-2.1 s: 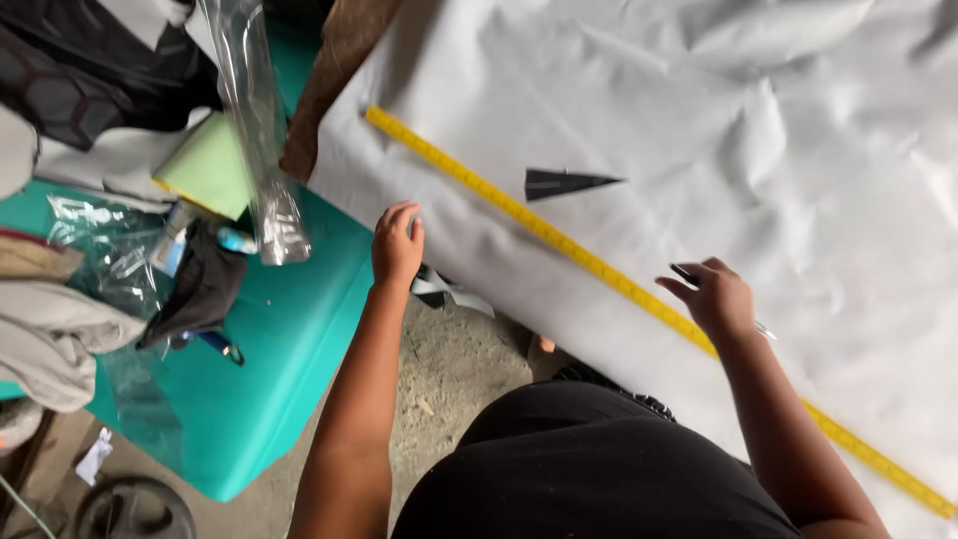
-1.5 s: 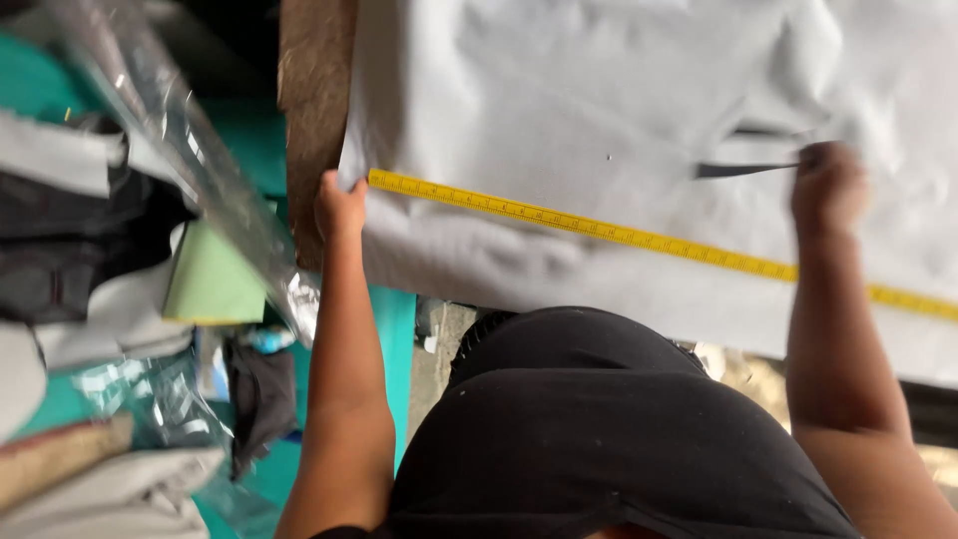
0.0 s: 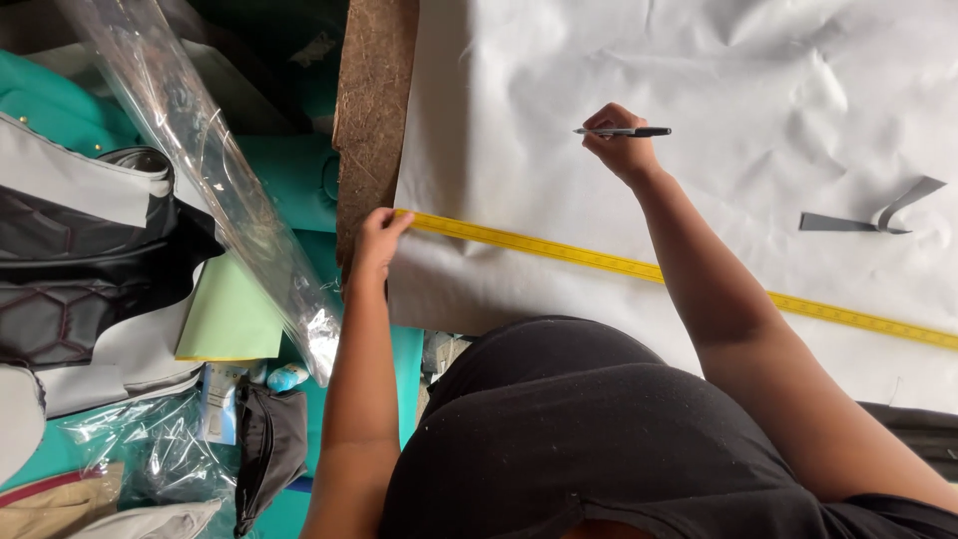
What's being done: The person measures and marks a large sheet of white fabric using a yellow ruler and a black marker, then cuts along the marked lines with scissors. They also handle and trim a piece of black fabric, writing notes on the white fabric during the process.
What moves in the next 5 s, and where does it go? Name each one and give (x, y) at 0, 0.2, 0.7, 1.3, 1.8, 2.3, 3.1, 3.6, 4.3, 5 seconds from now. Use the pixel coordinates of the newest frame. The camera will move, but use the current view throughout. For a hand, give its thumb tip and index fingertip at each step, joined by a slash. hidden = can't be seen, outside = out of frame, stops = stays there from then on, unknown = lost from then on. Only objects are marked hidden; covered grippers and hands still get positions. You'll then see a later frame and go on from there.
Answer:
yellow ruler: (659, 274) (655, 272) (655, 279) (657, 282) (664, 284) (664, 285) (703, 268) (716, 270) (707, 271) (731, 90)
black pen: (624, 132) (626, 124) (628, 117) (633, 108) (631, 108) (641, 101) (826, 306) (912, 322) (871, 310) (865, 123)
left hand: (416, 212)/(405, 212) (396, 213)/(398, 217) (391, 216)/(390, 214) (392, 218)/(389, 215) (393, 217)/(390, 215) (385, 219)/(387, 221) (381, 217)/(377, 217) (381, 219)/(374, 220) (383, 219)/(372, 221) (408, 14)/(405, 28)
right hand: (586, 138)/(584, 127) (596, 136)/(591, 133) (593, 123)/(591, 123) (595, 117)/(588, 116) (599, 124)/(597, 126) (619, 108)/(624, 111) (792, 287)/(809, 273) (848, 302)/(843, 301) (826, 292)/(819, 294) (835, 100)/(850, 80)

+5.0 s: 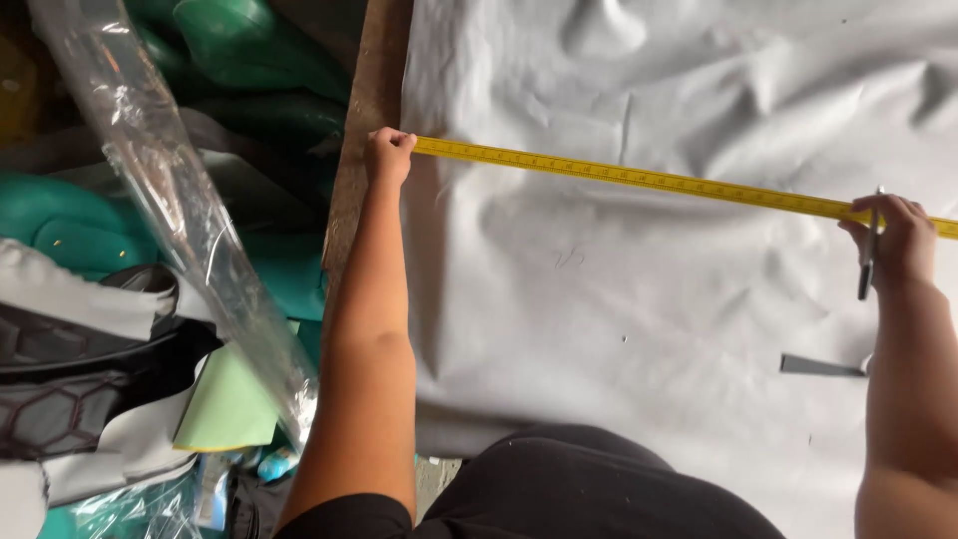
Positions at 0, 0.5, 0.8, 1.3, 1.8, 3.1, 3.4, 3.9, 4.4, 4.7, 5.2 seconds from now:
yellow ruler: (733, 193) (748, 174) (734, 179) (738, 182) (729, 182) (753, 222) (759, 391) (748, 366) (747, 363) (752, 322) (768, 326)
black pen: (871, 247) (848, 221) (892, 231) (654, 274) (734, 251) (818, 290) (743, 527) outside outside (951, 491) (881, 79)
left hand: (410, 133)/(407, 144) (409, 124)/(402, 125) (406, 124)/(401, 129) (416, 120)/(404, 130) (406, 125)/(401, 130) (456, 111)/(436, 82) (718, 303)/(739, 259) (754, 338)/(775, 284) (759, 343)/(771, 269) (753, 345)/(767, 277) (766, 349)/(769, 297)
right hand: (838, 220)/(852, 204) (814, 193)/(828, 176) (810, 212)/(809, 199) (626, 272)/(624, 273) (709, 236)/(717, 227) (793, 253)/(827, 250) (751, 468)/(769, 487) (725, 514)/(750, 521) (767, 515)/(769, 524) (932, 433)/(931, 439) (839, 76)/(826, 84)

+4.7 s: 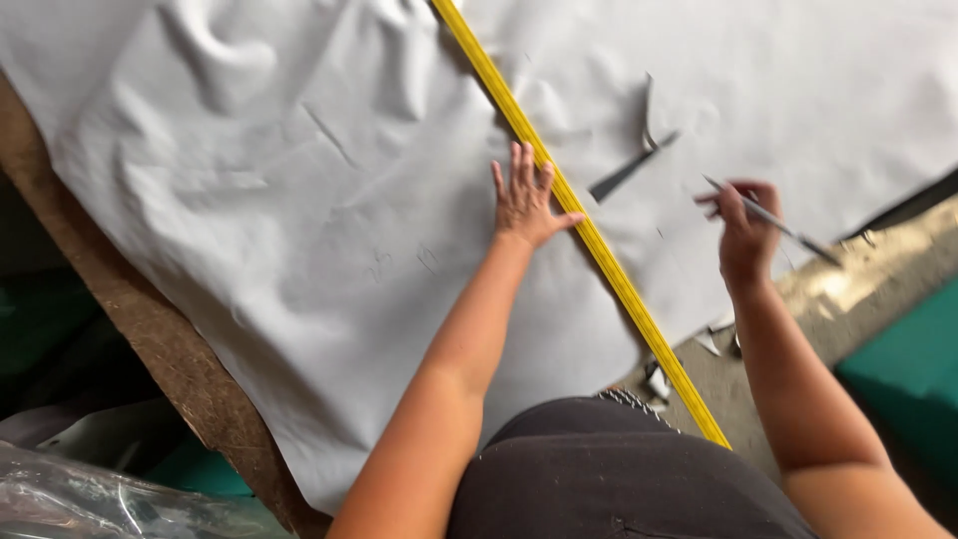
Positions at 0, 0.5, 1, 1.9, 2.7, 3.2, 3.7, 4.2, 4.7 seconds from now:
yellow ruler: (569, 202) (577, 198) (578, 190) (610, 183) (597, 176) (586, 166) (591, 218) (332, 464) (431, 479)
black pen: (771, 220) outside (555, 38) (737, 348) outside (604, 128) (763, 423) (511, 501) (393, 425)
left hand: (584, 219)/(548, 160) (591, 216)/(559, 176) (592, 205)/(551, 139) (608, 174)/(571, 114) (606, 188)/(565, 126) (602, 188)/(562, 127) (597, 230)/(553, 202) (366, 490)/(378, 466) (450, 515)/(440, 491)
right hand: (727, 187)/(731, 191) outside (546, 44)/(537, 36) (710, 342)/(732, 331) outside (580, 121)/(585, 131) (736, 392)/(733, 393) (487, 522)/(492, 507) (404, 464)/(386, 434)

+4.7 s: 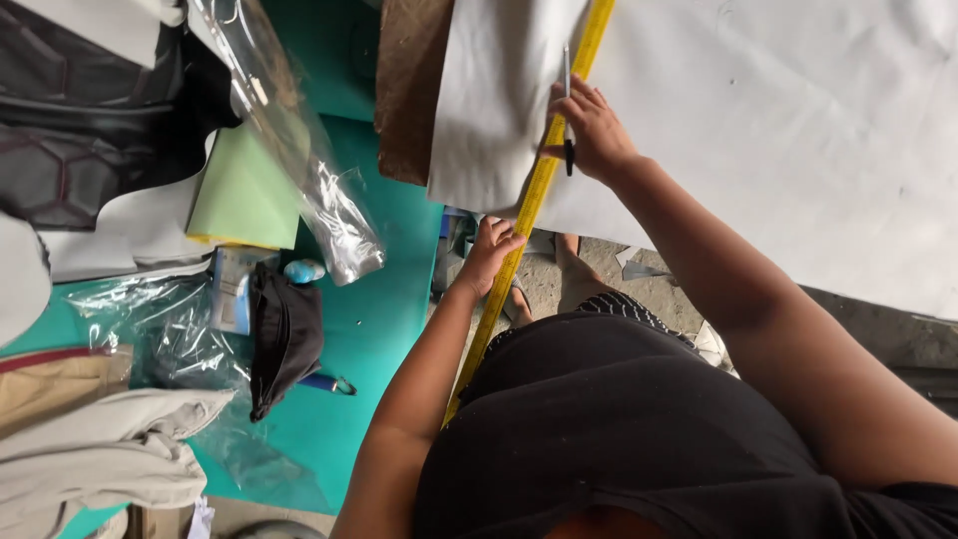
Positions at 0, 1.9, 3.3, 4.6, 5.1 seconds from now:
yellow ruler: (534, 195) (509, 44) outside outside outside
black pen: (567, 112) outside outside outside outside
left hand: (524, 234)/(509, 222) (464, 251)/(457, 260) outside (463, 67)/(424, 64) (457, 173)/(409, 166)
right hand: (538, 155)/(547, 118) outside outside outside unknown

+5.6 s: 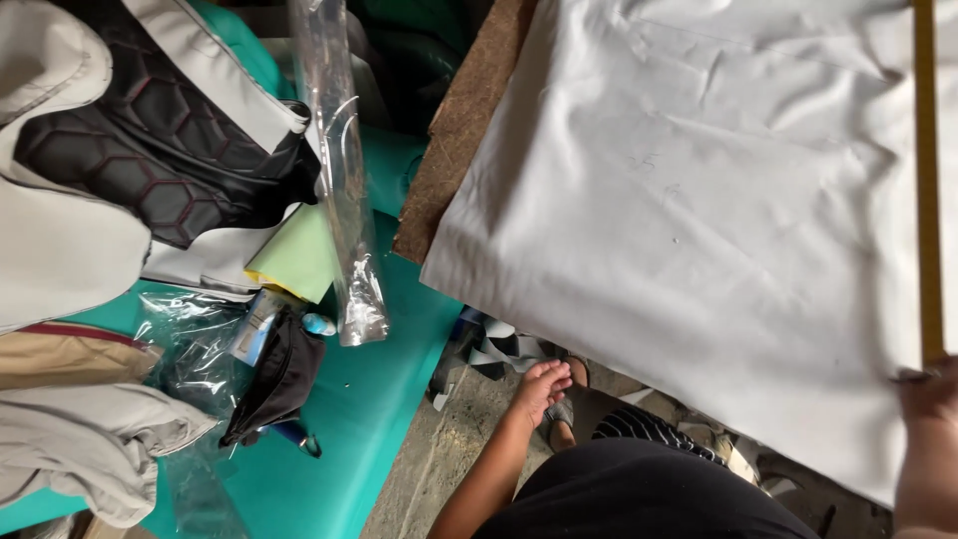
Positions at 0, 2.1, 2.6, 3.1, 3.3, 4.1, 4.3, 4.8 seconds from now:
yellow ruler: (928, 195) outside stops
black pen: (925, 374) outside stops
dark-handled scissors: hidden outside outside outside outside (829, 533) (819, 505) (811, 490)
large white fabric sheet: (733, 180) (733, 180) (733, 180) (733, 180) (733, 180) (777, 245) stops
right hand: (893, 360)/(931, 350) outside outside outside outside (818, 519)/(795, 538) (808, 487)/(786, 507) (808, 471)/(780, 486)

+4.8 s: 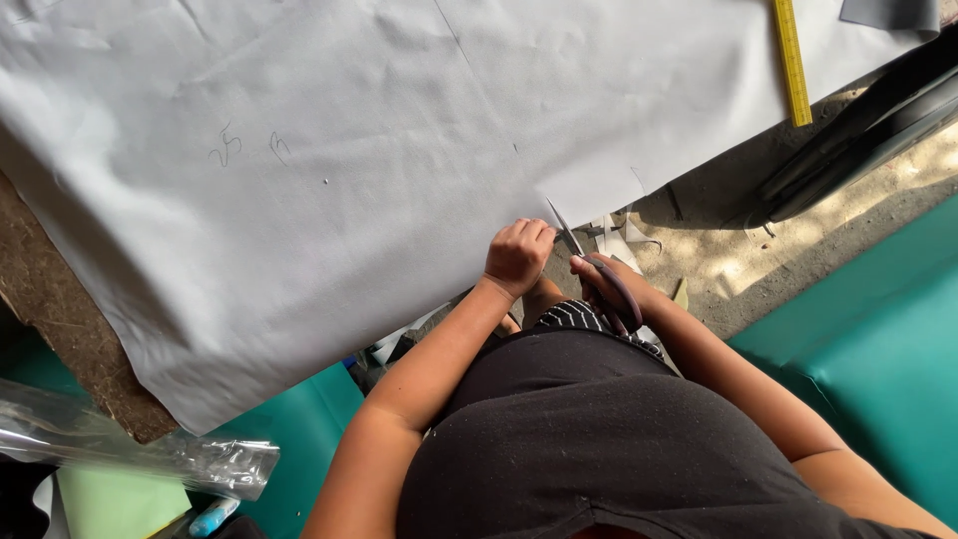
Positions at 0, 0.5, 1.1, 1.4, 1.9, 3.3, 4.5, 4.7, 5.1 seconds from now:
dark-handled scissors: (587, 262) (579, 242) (540, 176) (511, 126) (463, 42) outside outside outside outside
large white fabric sheet: (389, 112) (389, 103) (389, 91) (376, 71) (332, 35) outside outside outside outside
left hand: (550, 229)/(545, 241) (554, 237)/(547, 251) (542, 249)/(537, 256) (527, 257)/(524, 260) (459, 279)/(457, 277) (425, 241)/(437, 221) outside outside outside
right hand: (571, 256)/(574, 276) (562, 239)/(566, 256) (523, 162)/(534, 185) (484, 109)/(505, 140) (432, 22)/(459, 60) outside outside outside outside

